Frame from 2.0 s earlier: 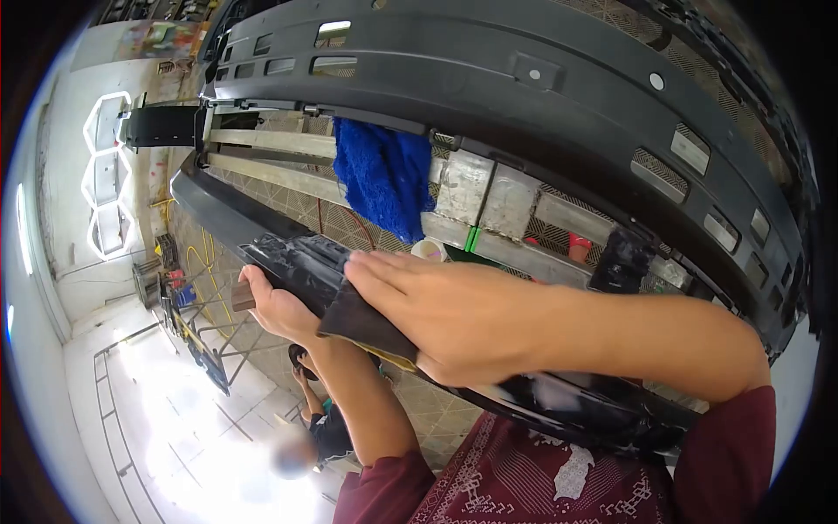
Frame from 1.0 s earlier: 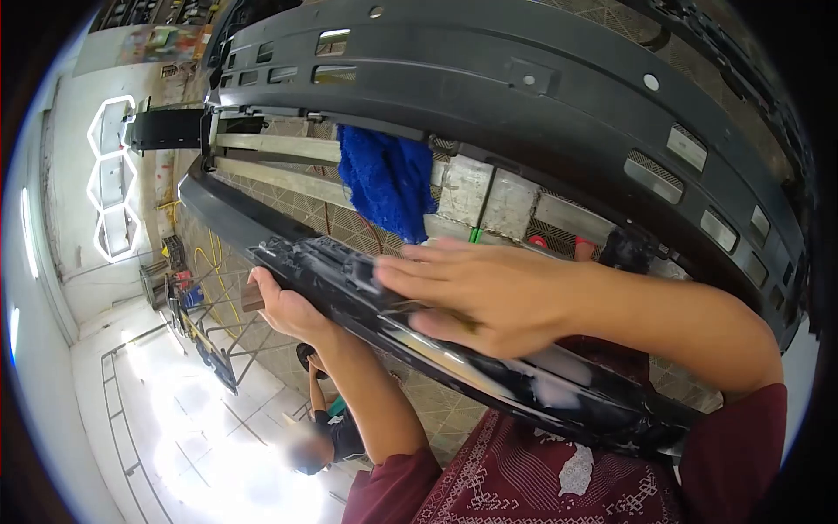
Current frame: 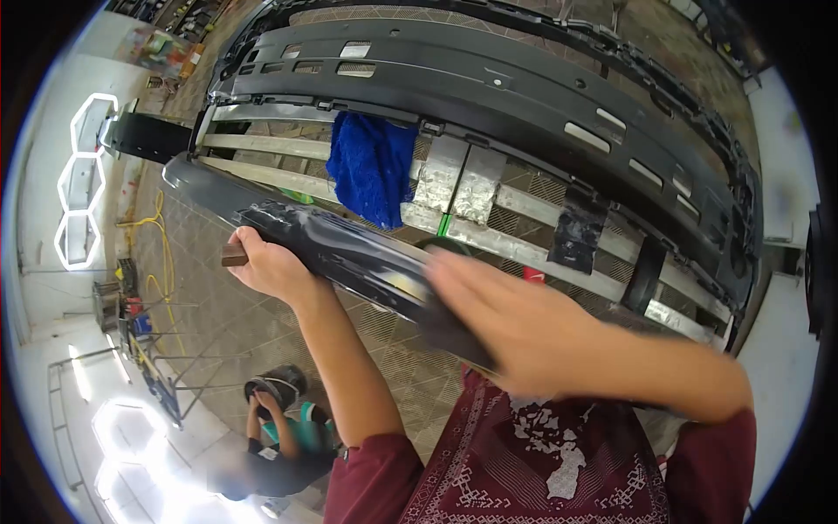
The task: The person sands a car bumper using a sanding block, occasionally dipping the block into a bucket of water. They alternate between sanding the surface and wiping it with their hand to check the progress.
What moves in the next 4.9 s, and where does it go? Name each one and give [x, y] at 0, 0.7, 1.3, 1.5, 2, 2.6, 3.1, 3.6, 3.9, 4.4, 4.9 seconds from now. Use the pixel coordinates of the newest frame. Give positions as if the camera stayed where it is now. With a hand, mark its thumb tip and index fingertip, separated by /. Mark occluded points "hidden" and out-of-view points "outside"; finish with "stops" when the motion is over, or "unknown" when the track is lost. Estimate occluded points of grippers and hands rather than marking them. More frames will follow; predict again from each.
black sandpaper sheet: [452, 333] [614, 378] [401, 304] [312, 267] [705, 370] [707, 349] [706, 351] stops
brown sanding block: [234, 255] [236, 254] [234, 256] [226, 252] [222, 227] [517, 355] [438, 336] [528, 378] [573, 396] hidden hidden
narrow black bumper with filler patches: [403, 282] [433, 289] [437, 305] [441, 323] [418, 310] [491, 296] [481, 298] [486, 289] [487, 291] [486, 286] [479, 291]
left hand: [243, 223]/[244, 221] [241, 226]/[240, 226] [241, 226]/[239, 226] [239, 222]/[239, 218] [227, 214]/[219, 216] [502, 361]/[507, 295] [414, 359]/[440, 263] [503, 385]/[528, 305] [548, 390]/[571, 322] [521, 376]/[570, 321] [499, 383]/[567, 325]
right hand: [484, 344]/[438, 262] [619, 400]/[597, 326] [403, 303]/[380, 232] [352, 275]/[330, 217] [697, 390]/[686, 302] [710, 375]/[674, 306] [702, 370]/[671, 308] [712, 365]/[671, 311] [707, 381]/[669, 314] [685, 368]/[677, 309] [688, 363]/[679, 306]

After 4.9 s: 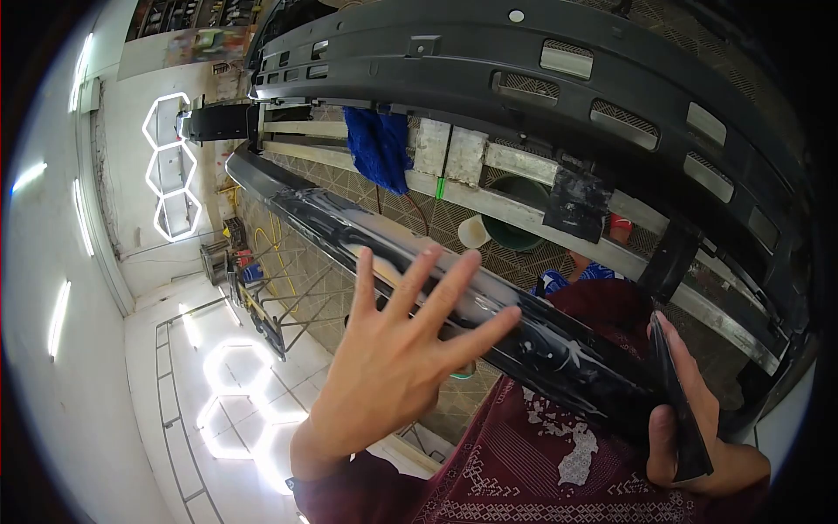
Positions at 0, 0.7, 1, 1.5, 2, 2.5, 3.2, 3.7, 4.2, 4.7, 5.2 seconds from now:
black sandpaper sheet: [680, 409] [658, 422] [604, 440] [490, 377] [489, 370] [502, 374] [555, 374] [510, 224] [568, 207] [507, 389] [461, 364]
brown sanding block: hidden hidden [349, 193] [341, 196] [325, 207] [316, 212] [305, 215] [305, 216] [300, 220] [286, 233] [293, 227]
narrow black bumper with filler patches: [406, 269] [416, 271] [420, 268] [412, 281] [400, 281] [399, 279] [401, 274] [405, 276] [399, 275] [376, 284] [366, 294]
left hand: [430, 349]/[505, 308] [359, 230]/[384, 186] [357, 194]/[336, 141] [340, 196]/[312, 159] [334, 203]/[298, 170] [324, 199]/[287, 174] [315, 199]/[281, 175] [314, 199]/[279, 176] [308, 202]/[271, 182] [296, 215]/[254, 211] [297, 222]/[255, 217]
right hand: [656, 404]/[667, 322] [641, 419]/[657, 349] [588, 441]/[601, 362] [521, 378]/[482, 313] [521, 361]/[484, 305] [528, 358]/[491, 308] [558, 366]/[511, 307] [490, 302]/[501, 242] [546, 283]/[540, 235] [540, 378]/[499, 335] [490, 359]/[457, 310]

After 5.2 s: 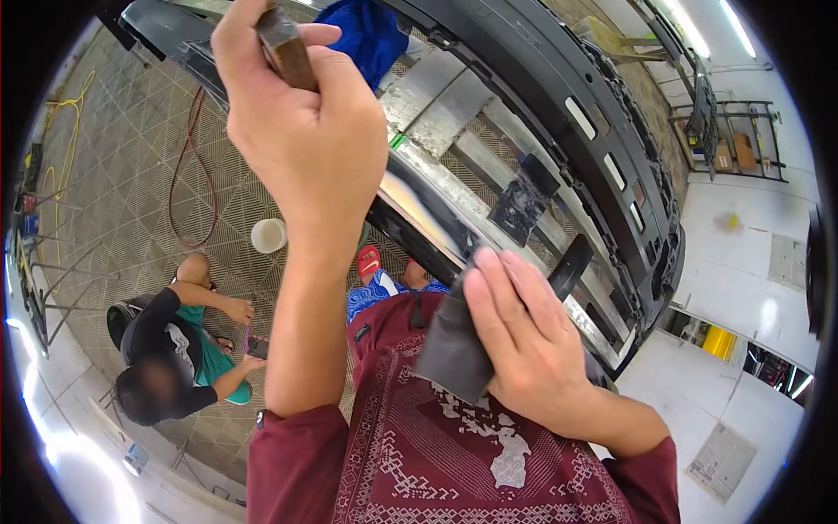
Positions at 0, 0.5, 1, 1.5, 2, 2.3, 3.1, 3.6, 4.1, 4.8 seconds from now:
black sandpaper sheet: [457, 346] [485, 356] [493, 367] [466, 347] [479, 360] [478, 370] [493, 371] [443, 340] [478, 367] [493, 368]
brown sanding block: [287, 50] [281, 51] [279, 51] [277, 51] [274, 51] [277, 50] [277, 50] [279, 50] [252, 63] [244, 71]
narrow black bumper with filler patches: [412, 210] [416, 212] [413, 209] [411, 205] [418, 207] [419, 207] [420, 207] [424, 203] [420, 198] [419, 192]
left hand: [293, 50]/outside [320, 40]/outside unknown
right hand: [494, 334]/[477, 271] [517, 350]/[515, 289] [517, 356]/[517, 297] [503, 341]/[499, 276] [512, 352]/[511, 290] [511, 354]/[502, 304] [514, 351]/[511, 300] [483, 331]/[475, 270] [508, 350]/[493, 286] [517, 352]/[508, 288]

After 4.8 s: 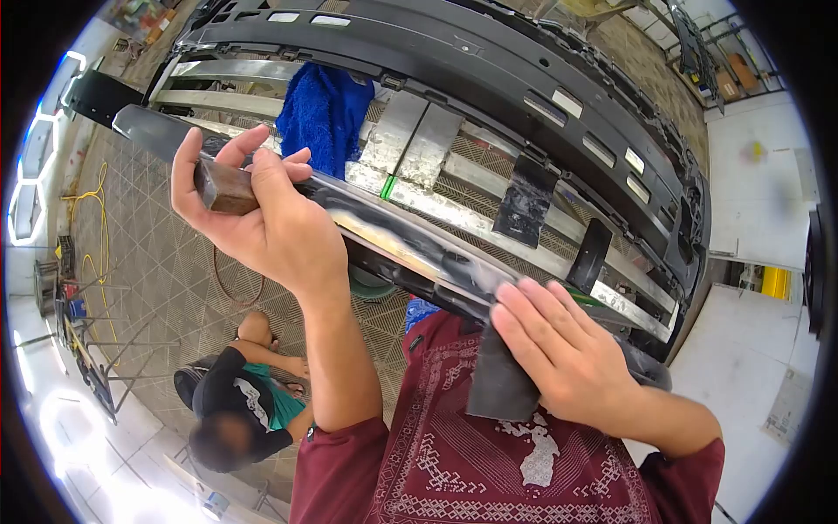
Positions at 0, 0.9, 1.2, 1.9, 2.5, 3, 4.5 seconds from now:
black sandpaper sheet: [501, 375] [440, 360] [452, 361] [497, 368] [651, 339] [645, 340] [679, 320]
brown sanding block: [227, 187] [240, 175] [242, 174] [238, 170] [376, 308] [571, 433] [266, 258]
narrow black bumper with filler patches: [388, 242] [385, 242] [382, 248] [390, 247] [427, 248] [426, 245] [383, 246]
left hand: [261, 144]/[192, 131] [273, 142]/[209, 119] [270, 139]/[207, 118] [272, 137]/[209, 117] [357, 316]/[391, 229] [552, 409]/[588, 359] [241, 258]/[257, 170]
right hand: [525, 356]/[502, 299] [471, 341]/[443, 281] [485, 349]/[458, 283] [526, 348]/[507, 288] [627, 327]/[638, 256] [606, 342]/[639, 266] [684, 321]/[646, 258]

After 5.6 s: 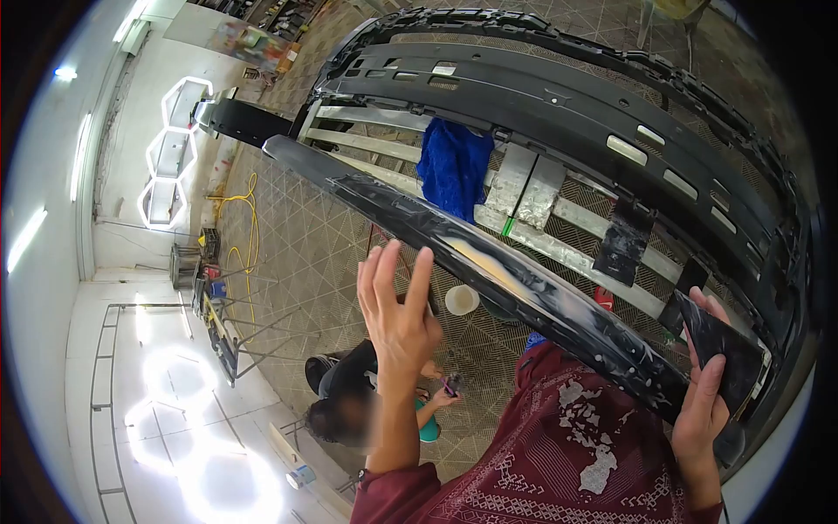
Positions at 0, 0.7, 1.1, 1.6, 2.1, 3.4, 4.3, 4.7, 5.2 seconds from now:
black sandpaper sheet: [720, 348] [589, 402] [413, 306] [465, 327] [438, 313] [427, 306] [517, 369] [539, 371] [567, 387]
brown sanding block: hidden [358, 149] [355, 161] [361, 165] [364, 164] [361, 167] [352, 175] stops
narrow black bumper with filler patches: [487, 269] [499, 251] [452, 230] [462, 233] [453, 228] [443, 231] [490, 269] [494, 272] [500, 277]
left hand: [412, 305]/[427, 248] [359, 153]/[348, 108] [351, 168]/[339, 134] [363, 177]/[348, 151] stops
right hand: [730, 353]/[718, 304] [603, 396]/[593, 339] [443, 297]/[410, 254] [487, 320]/[459, 273] [459, 311]/[438, 260] [450, 296]/[428, 252] [543, 357]/[531, 308] [567, 363]/[550, 315] [585, 373]/[578, 325]

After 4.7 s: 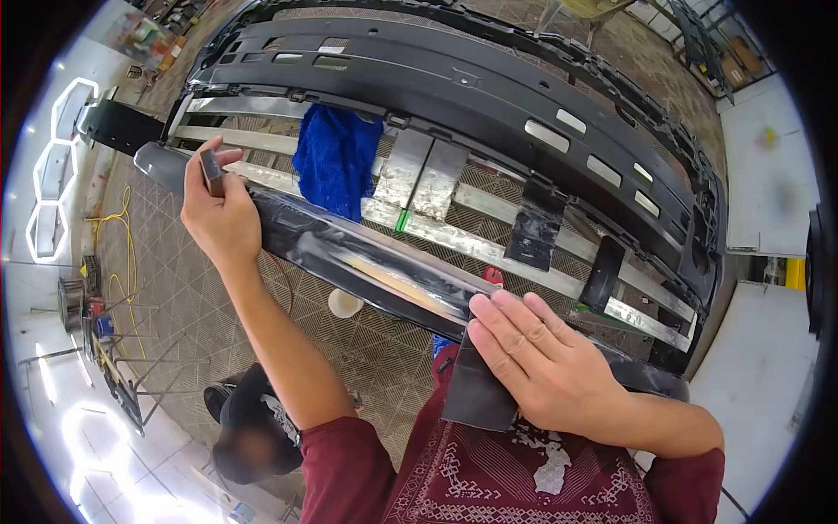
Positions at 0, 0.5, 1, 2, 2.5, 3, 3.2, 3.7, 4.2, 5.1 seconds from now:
black sandpaper sheet: [479, 386] [514, 395] [473, 393] [433, 390] [651, 320] [656, 294] [659, 288] [666, 291] [663, 291] [659, 288]
brown sanding block: [212, 173] [211, 172] [215, 169] [215, 157] [241, 176] [542, 400] [585, 421] [468, 362] [437, 337] [479, 327]
narrow black bumper with filler patches: [393, 276] [401, 281] [396, 275] [398, 262] [402, 282] [414, 277] [421, 279] [443, 284] [431, 282] [435, 270]
left hand: [226, 174]/[221, 135] [224, 176]/[219, 139] [225, 174]/[219, 138] [219, 169]/[211, 133] [241, 191]/[251, 161] [512, 401]/[543, 322] [552, 426]/[589, 354] [432, 346]/[485, 276] [411, 323]/[458, 269] [457, 322]/[483, 286]
right hand: [509, 371]/[480, 321] [530, 376]/[512, 327] [502, 375]/[479, 321] [467, 366]/[441, 316] [652, 332]/[609, 263] [662, 310]/[603, 254] [672, 298]/[602, 252] [677, 302]/[607, 254] [674, 305]/[606, 255] [673, 303]/[608, 262]

